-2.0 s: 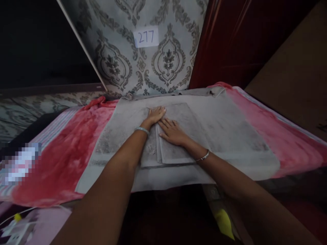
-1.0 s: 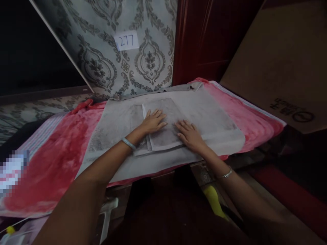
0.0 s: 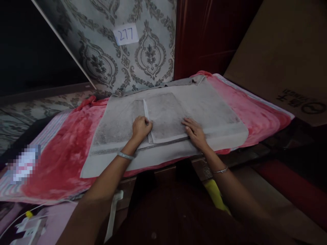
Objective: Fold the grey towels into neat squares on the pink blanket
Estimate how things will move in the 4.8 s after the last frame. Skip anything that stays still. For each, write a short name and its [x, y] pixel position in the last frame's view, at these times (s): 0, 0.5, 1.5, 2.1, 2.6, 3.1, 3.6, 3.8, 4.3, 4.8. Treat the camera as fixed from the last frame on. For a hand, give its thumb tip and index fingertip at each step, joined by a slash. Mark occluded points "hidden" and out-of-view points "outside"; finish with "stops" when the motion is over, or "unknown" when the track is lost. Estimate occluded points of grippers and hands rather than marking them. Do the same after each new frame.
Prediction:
left hand: [151, 122]/[149, 123] [150, 123]/[149, 124] [163, 121]/[164, 113] [158, 105]/[152, 100] [166, 103]/[165, 97] [160, 101]/[158, 96] [158, 101]/[158, 98] [159, 102]/[158, 98] [154, 102]/[150, 98] [154, 102]/[148, 98]
right hand: [185, 127]/[179, 123] [184, 128]/[179, 123] [164, 139]/[160, 129] [165, 139]/[160, 128] [165, 140]/[159, 128] [170, 127]/[165, 115] [162, 102]/[164, 96] stops

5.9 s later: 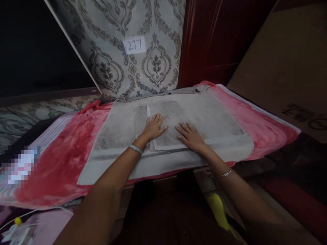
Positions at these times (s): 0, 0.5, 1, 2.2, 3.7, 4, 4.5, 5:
left hand: [166, 127]/[164, 117] [155, 139]/[157, 130] [161, 155]/[164, 142] [160, 153]/[162, 143] [167, 147]/[171, 138] [167, 146]/[170, 142] [166, 146]/[168, 143] [163, 143]/[166, 142]
right hand: [177, 136]/[175, 127] [184, 137]/[181, 130] [174, 151]/[171, 139] [191, 134]/[193, 127] [193, 132]/[191, 126] [200, 134]/[194, 129] [198, 144]/[193, 131] [196, 142]/[196, 128]

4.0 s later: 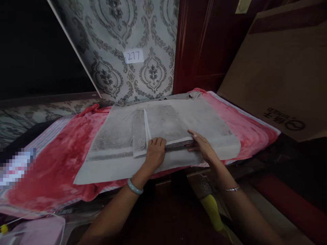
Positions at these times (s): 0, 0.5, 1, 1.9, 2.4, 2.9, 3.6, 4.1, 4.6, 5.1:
folded grey towel: [160, 129] [160, 129] [162, 129] [160, 140] [160, 139] [159, 139] [159, 140] [162, 123] [154, 132] [157, 132]
left hand: [162, 147]/[166, 143] [162, 146]/[164, 144] [159, 142]/[162, 142] [137, 161]/[147, 153] [127, 171]/[143, 151] [139, 167]/[151, 152] [146, 161]/[154, 152] [116, 115]/[129, 113] unknown
right hand: [192, 135]/[188, 130] [191, 144]/[187, 132] [189, 142]/[189, 129] [193, 162]/[183, 151] [187, 152]/[182, 144] [187, 149]/[184, 140] [192, 140]/[188, 134] [201, 106]/[200, 98] [171, 102]/[172, 98] [171, 127]/[171, 120]

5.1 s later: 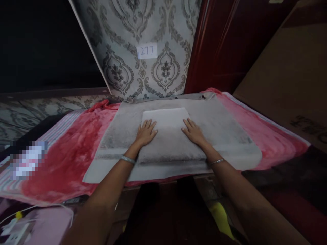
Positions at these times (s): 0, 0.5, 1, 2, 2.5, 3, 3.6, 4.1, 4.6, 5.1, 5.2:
left hand: [156, 131]/[155, 123] [150, 141]/[150, 135] [143, 160]/[148, 152] [150, 154]/[155, 148] [151, 156]/[155, 151] [156, 172]/[161, 169] [164, 169]/[169, 162] [163, 165]/[167, 160] [158, 161]/[165, 155] [160, 162]/[163, 162] [159, 162]/[163, 162]
right hand: [181, 128]/[182, 120] [195, 143]/[192, 135] [205, 156]/[197, 146] [192, 152]/[186, 146] [184, 172]/[174, 168] [180, 171]/[171, 162] [179, 170]/[172, 158] [179, 169]/[172, 159] [181, 169]/[172, 161] [187, 143]/[181, 141] [182, 136]/[177, 133]

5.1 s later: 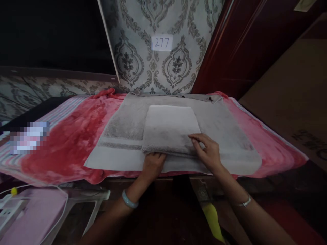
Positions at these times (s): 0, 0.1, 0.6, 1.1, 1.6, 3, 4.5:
left hand: [161, 156]/[165, 157] [161, 156]/[165, 157] [161, 157]/[166, 157] [161, 158]/[164, 159] [163, 158]/[167, 158] [165, 155]/[167, 157] [181, 159]/[185, 156]
right hand: [193, 140]/[186, 138] [189, 133]/[183, 129] [170, 124]/[168, 117] [171, 112]/[171, 108] [170, 111]/[171, 108] [171, 111]/[172, 108] [172, 109]/[177, 106]

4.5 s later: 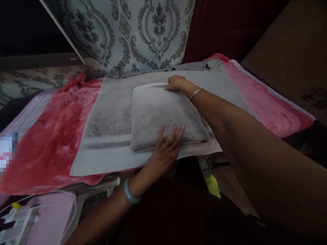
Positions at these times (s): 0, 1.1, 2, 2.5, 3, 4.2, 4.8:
left hand: [176, 148]/[180, 144] [192, 146]/[200, 136] [148, 146]/[153, 135] [141, 147]/[151, 141] [140, 146]/[150, 137] [165, 154]/[174, 141] [151, 146]/[151, 131]
right hand: [161, 89]/[167, 84] [165, 85]/[166, 80] [195, 140]/[190, 126] [199, 141]/[190, 133] [199, 141]/[192, 127] [181, 149]/[175, 136] [174, 137]/[170, 122]

